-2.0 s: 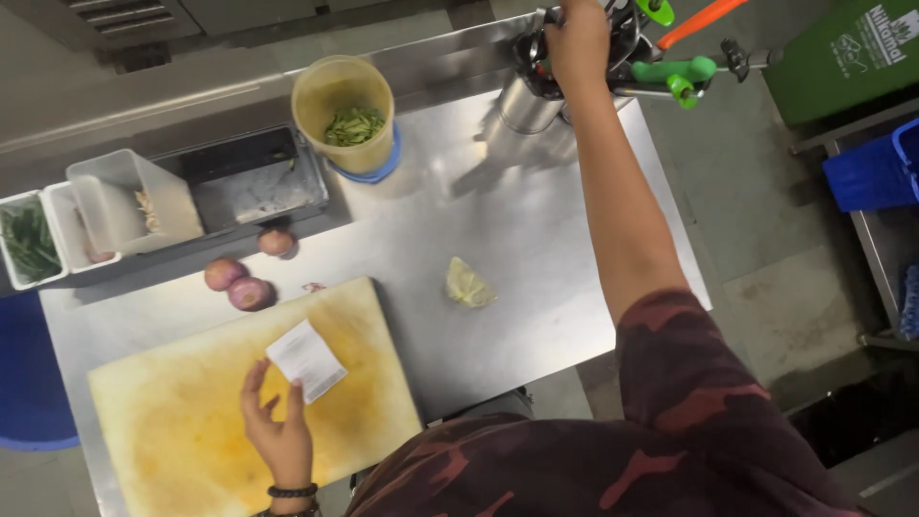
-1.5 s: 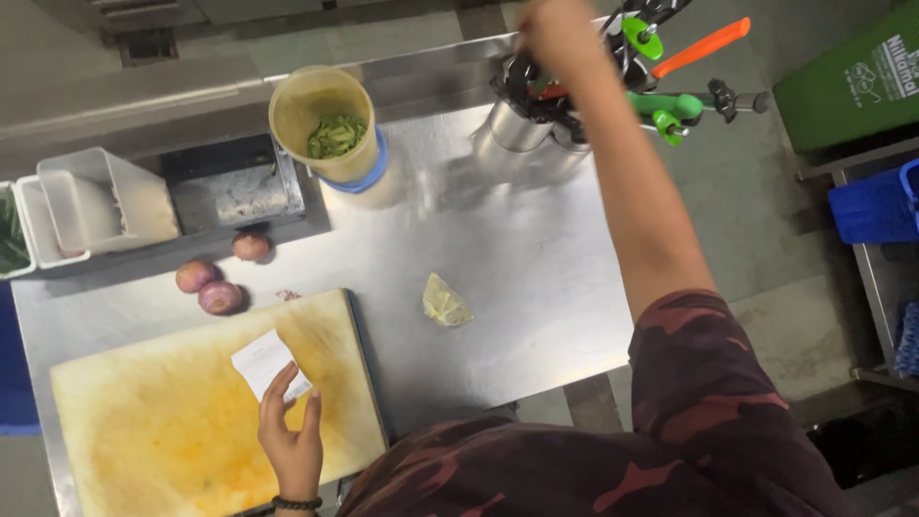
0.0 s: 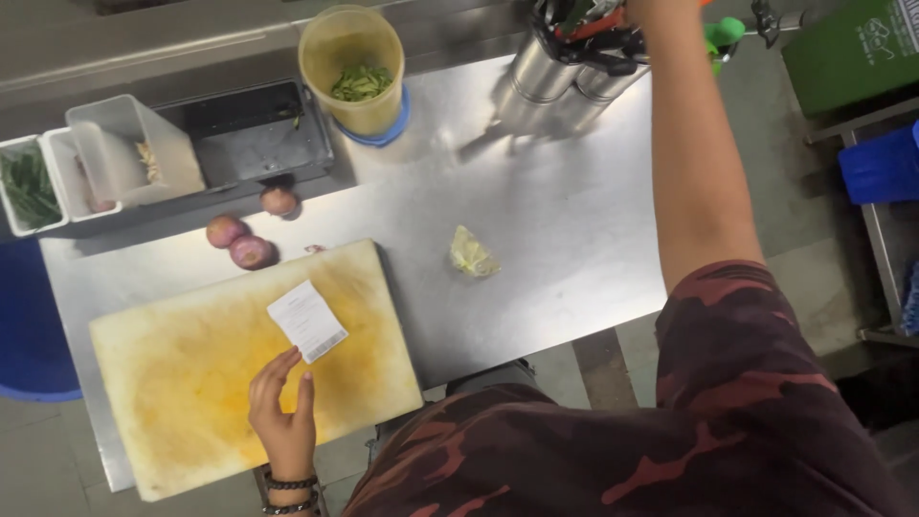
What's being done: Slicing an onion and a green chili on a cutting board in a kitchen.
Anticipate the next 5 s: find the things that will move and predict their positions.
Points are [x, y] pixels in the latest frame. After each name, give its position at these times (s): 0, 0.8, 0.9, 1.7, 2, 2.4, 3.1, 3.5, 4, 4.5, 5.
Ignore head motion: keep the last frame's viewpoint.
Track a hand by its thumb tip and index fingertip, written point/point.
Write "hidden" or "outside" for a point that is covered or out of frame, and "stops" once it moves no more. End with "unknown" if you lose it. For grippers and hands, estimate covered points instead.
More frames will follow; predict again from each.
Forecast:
black-handled knife: hidden [600, 134] [540, 207] [320, 237] [388, 130] [395, 202] [469, 138] [350, 309] [298, 355] [284, 361] [291, 356]
white paper slip: [307, 320] [307, 320] [307, 320] [288, 289] [368, 178] [344, 188] [469, 116] [441, 130] stops
red onion: [251, 251] [251, 251] [251, 251] [251, 251] [251, 251] [215, 269] [144, 303] [208, 340] [210, 361] stops
left hand: [306, 375]/[297, 358] [294, 359]/[229, 344] [282, 343]/[219, 327] [229, 446]/[212, 430] [199, 385]/[197, 382] [267, 252]/[222, 238] [223, 289]/[187, 280] [274, 335]/[258, 307] [268, 359]/[247, 324] [268, 363]/[245, 331] [267, 368]/[247, 333]
right hand: [609, 18]/[621, 1] [608, 207]/[623, 190] [492, 266]/[511, 224] [304, 271]/[323, 271] [382, 164]/[400, 158] [383, 230]/[397, 208] [466, 160]/[487, 123] [358, 321]/[361, 336] [300, 379]/[316, 391] [284, 387]/[307, 391] [291, 386]/[313, 389]

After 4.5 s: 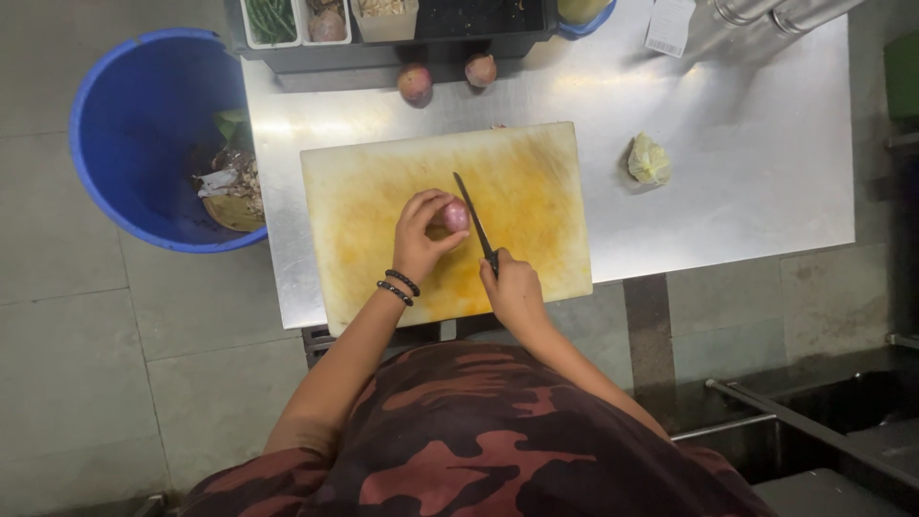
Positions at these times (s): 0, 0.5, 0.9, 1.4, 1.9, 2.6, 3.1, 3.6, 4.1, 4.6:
black-handled knife: [481, 234] [479, 233] [481, 243] [478, 252] [496, 240] [452, 240] [450, 231] [454, 245] [466, 255] [482, 244]
red onion: [454, 215] [453, 216] [455, 220] [437, 217] [426, 210] [422, 216] [421, 216] [422, 219] [422, 217] [381, 206]
left hand: [464, 234]/[449, 198] [461, 239]/[452, 200] [463, 239]/[453, 200] [449, 241]/[432, 197] [441, 231]/[421, 187] [433, 236]/[417, 203] [433, 236]/[416, 207] [435, 235]/[415, 206] [438, 235]/[412, 205] [352, 223]/[385, 188]
right hand: [481, 258]/[497, 268] [478, 262]/[494, 270] [478, 272]/[495, 276] [481, 284]/[497, 288] [492, 272]/[507, 277] [453, 269]/[470, 270] [452, 259]/[470, 257] [456, 272]/[473, 271] [468, 285]/[485, 287] [481, 275]/[492, 282]

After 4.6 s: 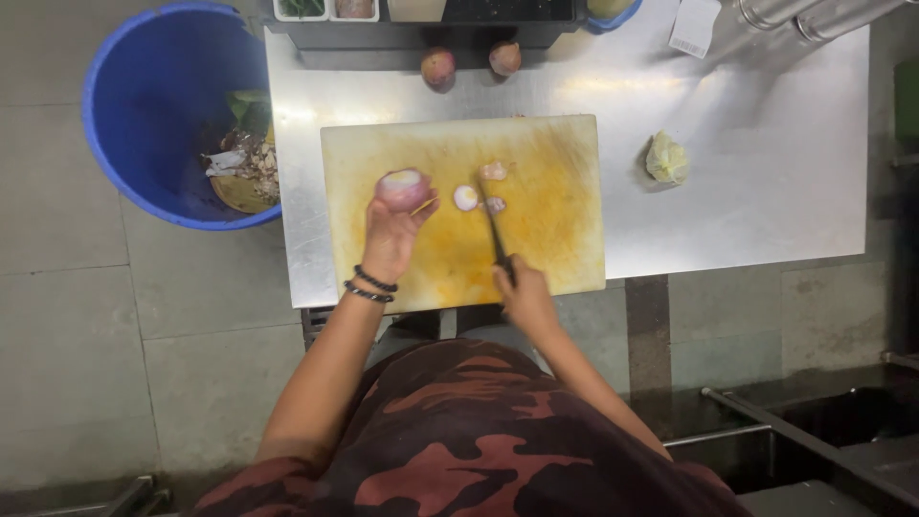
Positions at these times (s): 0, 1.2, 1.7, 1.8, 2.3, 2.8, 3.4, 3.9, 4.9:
black-handled knife: [495, 237] [542, 180] [542, 180] [542, 180] [542, 180] [542, 180] [542, 180] [542, 180] [533, 175]
red onion: [404, 190] [350, 261] [300, 230] [283, 225] [215, 238] [322, 182] [411, 161] [454, 171] [468, 176]
yellow-stained cutting board: [462, 214] [471, 209] [420, 173] [425, 185] stops
small onion end piece: [497, 205] [497, 205] [497, 205] [467, 176] hidden hidden hidden hidden hidden
left hand: [375, 204]/[407, 172] [347, 266]/[340, 254] [289, 230]/[300, 222] [270, 227]/[287, 219] [197, 250]/[203, 227] [324, 213]/[308, 143] [429, 189]/[408, 124] [474, 197]/[447, 130] [499, 220]/[461, 133]
right hand: [495, 267]/[505, 275] [582, 206]/[586, 185] [516, 177]/[534, 149] [457, 176]/[477, 146] [220, 101]/[224, 73] [353, 152]/[346, 145] [452, 168]/[449, 149] [494, 169]/[491, 159] [534, 195]/[537, 175]

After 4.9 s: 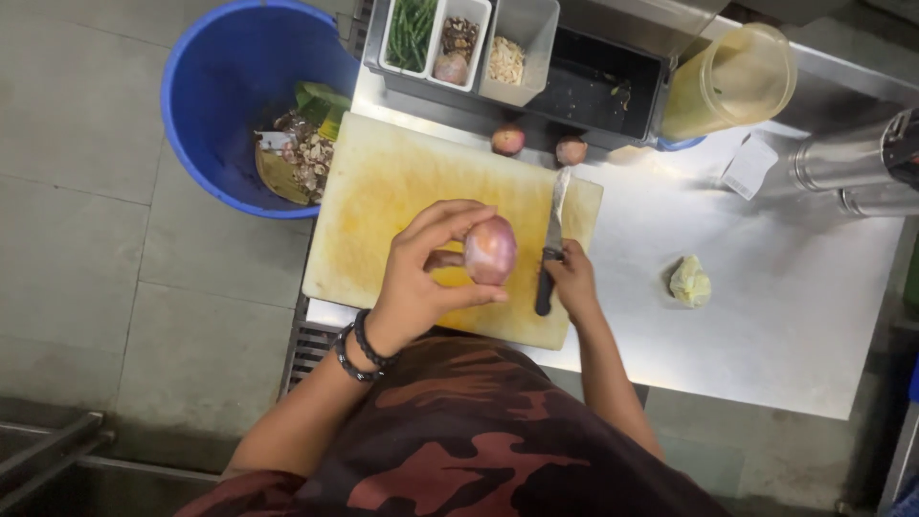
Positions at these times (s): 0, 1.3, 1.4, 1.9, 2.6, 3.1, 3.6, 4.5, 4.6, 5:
black-handled knife: [553, 241] [545, 301] [534, 297] [466, 270] [374, 208] [340, 151] [323, 118] [322, 215] [329, 207] [351, 187]
red onion: [490, 250] [468, 277] [460, 275] [353, 250] [186, 225] [180, 217] [182, 183] [190, 163] [187, 165] [184, 168]
left hand: [505, 296]/[494, 210] [486, 311]/[457, 233] [478, 308]/[449, 232] [372, 285]/[340, 207] [210, 264]/[171, 183] [202, 253]/[174, 177] [207, 210]/[166, 148] [217, 200]/[173, 130] [215, 195]/[168, 131] [205, 199]/[171, 132]
right hand: [548, 264]/[555, 247] [572, 315]/[578, 300] [557, 324]/[560, 303] [474, 288]/[463, 268] [319, 211]/[307, 188] [240, 216]/[252, 210] [257, 157]/[276, 106] [275, 230]/[277, 196] [286, 225]/[293, 195] [301, 205]/[309, 175]

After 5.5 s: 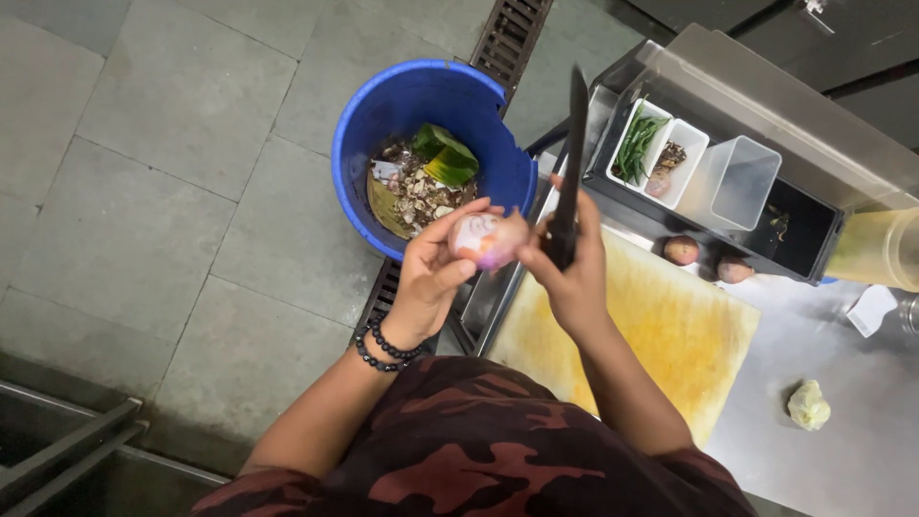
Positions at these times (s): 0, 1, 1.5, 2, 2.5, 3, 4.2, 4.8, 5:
black-handled knife: [572, 180] [510, 232] [515, 234] [525, 237] [542, 184] [498, 244] [542, 198] [527, 228] [513, 232]
red onion: [484, 240] [441, 203] [453, 216] [458, 224] [464, 202] [471, 210] [456, 215] [479, 231] [478, 235]
left hand: [473, 266]/[484, 202] [398, 204]/[439, 168] [433, 243]/[463, 188] [479, 260]/[457, 174] [447, 214]/[462, 183] [452, 216]/[469, 176] [429, 217]/[469, 181] [431, 250]/[481, 192] [433, 254]/[488, 194]
right hand: [517, 251]/[555, 188] [519, 253]/[538, 232] [525, 268]/[548, 247] [535, 270]/[555, 249] [533, 235]/[547, 215] [513, 274]/[534, 253] [547, 225]/[536, 221] [530, 263]/[541, 264] [507, 263]/[535, 266]

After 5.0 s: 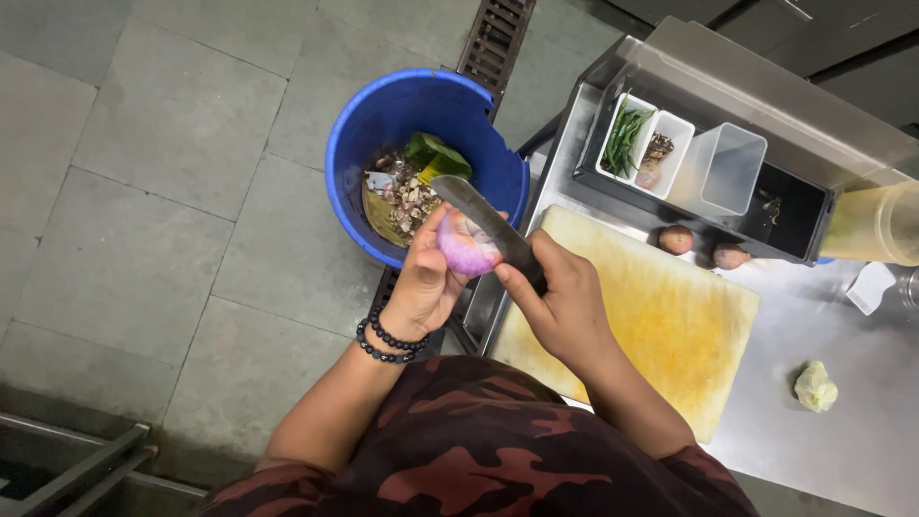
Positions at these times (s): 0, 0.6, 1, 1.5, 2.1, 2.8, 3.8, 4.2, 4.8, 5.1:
black-handled knife: [503, 236] [503, 238] [514, 236] [487, 261] [501, 223] [508, 225] [506, 229] [511, 233] [558, 230] [556, 182]
red onion: [468, 241] [471, 242] [476, 243] [474, 228] [469, 236] [474, 233] [473, 236] [474, 248] [492, 251] [477, 256]
left hand: [423, 263]/[476, 199] [431, 263]/[475, 198] [440, 268]/[473, 200] [449, 267]/[471, 193] [451, 261]/[460, 196] [452, 263]/[467, 198] [477, 281]/[460, 199] [510, 299]/[458, 222] [512, 301]/[502, 215] [449, 277]/[492, 217]
right hand: [498, 268]/[527, 269] [498, 266]/[516, 265] [499, 265]/[532, 267] [492, 284]/[509, 289] [496, 250]/[523, 258] [501, 254]/[518, 254] [507, 250]/[515, 268] [511, 253]/[504, 261] [566, 240]/[556, 271] [561, 210]/[571, 209]

